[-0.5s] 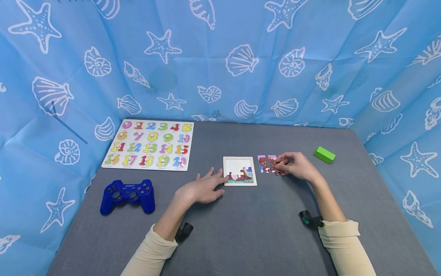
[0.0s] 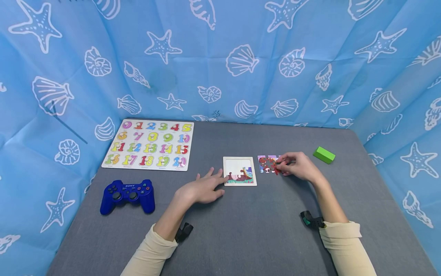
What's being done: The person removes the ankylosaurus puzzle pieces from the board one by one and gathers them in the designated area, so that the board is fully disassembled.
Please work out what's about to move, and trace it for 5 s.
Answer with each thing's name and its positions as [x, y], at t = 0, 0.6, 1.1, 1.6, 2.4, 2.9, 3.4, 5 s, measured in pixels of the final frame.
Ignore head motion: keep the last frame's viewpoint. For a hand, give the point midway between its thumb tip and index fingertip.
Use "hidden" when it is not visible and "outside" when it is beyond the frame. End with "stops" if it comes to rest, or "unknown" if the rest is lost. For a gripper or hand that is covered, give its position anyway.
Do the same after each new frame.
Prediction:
purple dinosaur head puzzle piece: [247, 171] [247, 171] [247, 171] [246, 171] [247, 169] [247, 170] [250, 171] [288, 169]
right hand: [282, 166] [277, 166] [264, 166] [252, 169] [249, 172] [251, 172] [255, 172] [292, 167]

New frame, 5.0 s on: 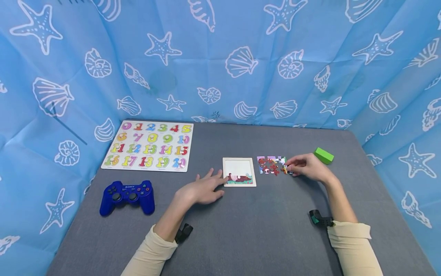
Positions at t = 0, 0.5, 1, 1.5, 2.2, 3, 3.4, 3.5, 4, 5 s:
right hand: [291, 168] [290, 169] [292, 171] [293, 171] [279, 170] [250, 173] [239, 173] [237, 173] [235, 176] [238, 174]

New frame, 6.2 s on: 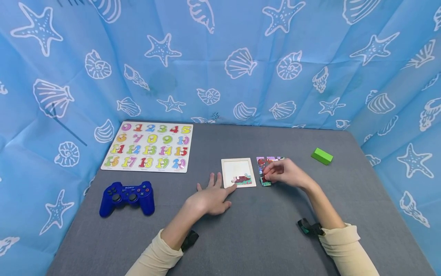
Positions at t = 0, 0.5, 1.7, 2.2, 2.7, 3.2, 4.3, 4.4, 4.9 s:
right hand: [270, 177] [270, 179] [257, 177] [255, 178] [256, 178] [245, 174] [237, 180] [237, 180] [245, 175]

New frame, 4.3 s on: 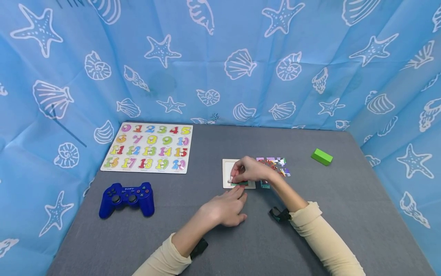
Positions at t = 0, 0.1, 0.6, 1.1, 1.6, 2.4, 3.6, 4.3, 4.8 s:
red and teal dinosaur belly puzzle piece: [235, 181] [235, 181] [242, 180] [262, 179] [275, 183] [275, 184] hidden hidden hidden
right hand: [237, 181] [237, 181] [245, 176] [265, 177] [278, 181] [278, 184] [251, 180] [249, 181] [252, 177]

